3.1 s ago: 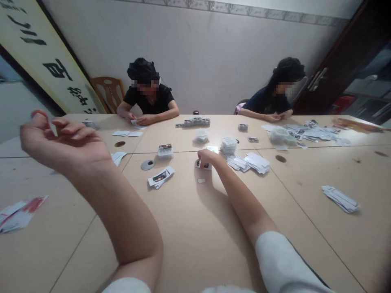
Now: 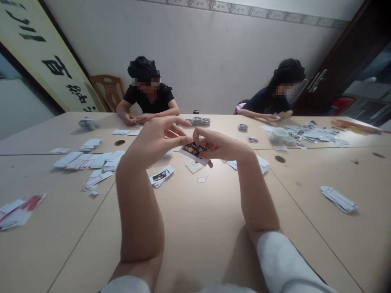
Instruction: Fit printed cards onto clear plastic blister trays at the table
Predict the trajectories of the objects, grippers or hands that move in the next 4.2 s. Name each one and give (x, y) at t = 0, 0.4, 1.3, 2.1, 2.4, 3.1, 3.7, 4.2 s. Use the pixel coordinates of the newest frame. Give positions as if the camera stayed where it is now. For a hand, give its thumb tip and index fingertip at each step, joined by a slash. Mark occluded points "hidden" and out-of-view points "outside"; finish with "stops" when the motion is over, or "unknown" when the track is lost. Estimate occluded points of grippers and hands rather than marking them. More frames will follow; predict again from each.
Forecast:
black printed sticker card: (194, 151) (189, 140) (199, 133) (180, 131) (163, 123) (169, 121) (181, 121) (199, 122)
white backing paper: hidden hidden hidden (198, 137) (200, 138) (249, 148) (256, 158) hidden
left hand: (195, 139)/(193, 129) (184, 135)/(182, 125) (202, 136)/(201, 138) (176, 128)/(173, 132) (164, 123)/(161, 125) (169, 121)/(169, 118) (184, 122)/(180, 116) (204, 137)/(204, 120)
right hand: (200, 156)/(201, 147) (201, 145)/(196, 130) (200, 142)/(199, 131) (208, 141)/(205, 131) (212, 141)/(210, 135) (251, 146)/(254, 147) (263, 133)/(266, 131) (221, 138)/(213, 125)

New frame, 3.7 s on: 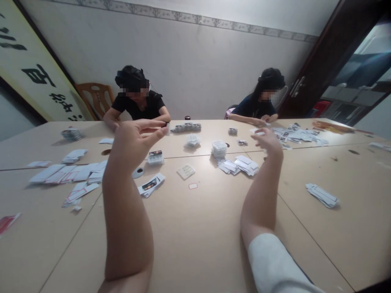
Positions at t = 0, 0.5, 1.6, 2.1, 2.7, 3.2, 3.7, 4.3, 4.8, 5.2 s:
black printed sticker card: (167, 129) (185, 129) (171, 125) (174, 126) (177, 129) (192, 138) (219, 172) (205, 178) (202, 175) (201, 178)
left hand: (170, 130)/(166, 125) (190, 144)/(190, 128) (180, 135)/(182, 129) (176, 138)/(178, 137) (181, 139)/(183, 135) (186, 140)/(192, 136) (220, 171)/(223, 172) (204, 179)/(201, 181) (201, 176)/(199, 178) (201, 177)/(198, 175)
right hand: (249, 136)/(253, 134) (205, 145)/(197, 133) (243, 160)/(245, 158) (248, 159)/(249, 158) (249, 159)/(251, 161) (250, 160)/(249, 167) (220, 172)/(214, 178) (208, 161)/(202, 170) (206, 162)/(204, 168) (199, 177)/(198, 171)

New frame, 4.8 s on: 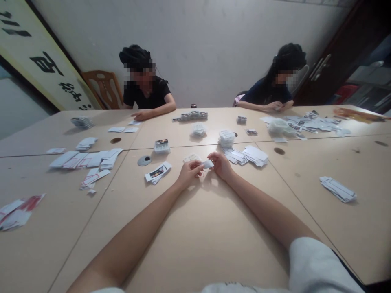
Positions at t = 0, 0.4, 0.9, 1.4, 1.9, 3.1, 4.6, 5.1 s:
black printed sticker card: (208, 164) (206, 167) (204, 168) (202, 164) (202, 165) (203, 162) (220, 147) (211, 148)
clear plastic blister tray: (191, 160) (191, 160) (191, 160) (191, 160) (191, 160) (191, 160) (193, 160) (200, 161)
left hand: (206, 165)/(204, 167) (206, 166)/(203, 164) (206, 165)/(204, 164) (199, 160)/(199, 163) (199, 161)/(199, 162) (198, 159)/(199, 160) (196, 168)/(192, 153) (198, 161)/(197, 157)
right hand: (212, 151)/(210, 158) (205, 166)/(203, 160) (203, 166)/(204, 166) (202, 162)/(204, 163) (202, 163)/(205, 163) (204, 160)/(206, 161) (212, 158)/(220, 146) (204, 159)/(211, 145)

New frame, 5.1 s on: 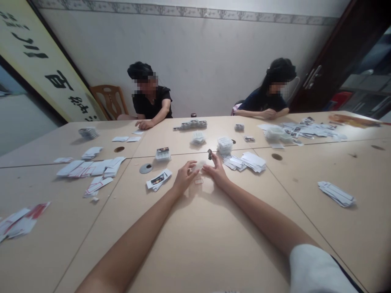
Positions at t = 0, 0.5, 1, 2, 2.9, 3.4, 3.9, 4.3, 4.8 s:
left hand: (198, 168)/(197, 164) (202, 175)/(201, 171) (202, 176)/(201, 170) (202, 176)/(198, 173) (203, 175)/(200, 172) (195, 166)/(195, 166) (194, 165)/(193, 164) (202, 173)/(199, 167) (203, 174)/(203, 169)

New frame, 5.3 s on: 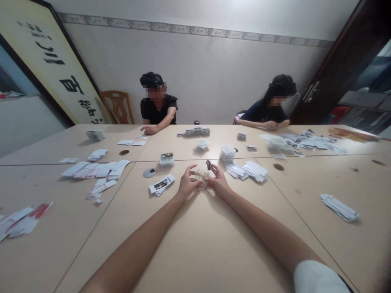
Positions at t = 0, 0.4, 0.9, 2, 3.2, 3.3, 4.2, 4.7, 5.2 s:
black printed sticker card: (209, 164) (210, 164) (209, 164) (220, 164) (225, 152) (225, 152) (230, 153) stops
clear plastic blister tray: (202, 176) (203, 176) (201, 179) (208, 148) (211, 150) (211, 151) (220, 157) stops
left hand: (203, 180)/(197, 166) (204, 182)/(199, 167) (198, 172)/(197, 169) (207, 143)/(202, 135) (218, 157)/(205, 137) (217, 157)/(205, 137) (215, 141)/(215, 143) (222, 143)/(217, 142) (218, 143)/(217, 143)
right hand: (205, 180)/(209, 166) (205, 180)/(210, 165) (207, 174)/(211, 165) (221, 155)/(224, 158) (219, 147)/(228, 147) (218, 147)/(227, 149) (222, 147)/(230, 149) (224, 146)/(232, 148) (225, 147)/(234, 150)

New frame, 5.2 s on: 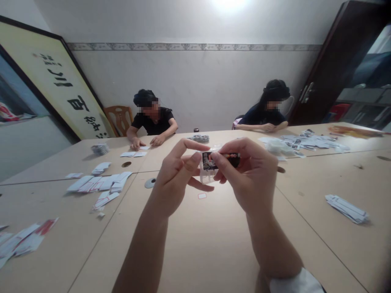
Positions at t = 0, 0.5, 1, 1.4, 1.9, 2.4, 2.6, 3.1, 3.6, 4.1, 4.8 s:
left hand: (206, 152)/(207, 152) (207, 151)/(208, 152) (211, 151)/(207, 153) (202, 148)/(206, 152) (212, 154)/(206, 153) (204, 149)/(204, 150) (207, 150)/(204, 152) (207, 148)/(204, 152) (207, 148)/(203, 151) (211, 152)/(203, 150) (210, 152)/(200, 157)

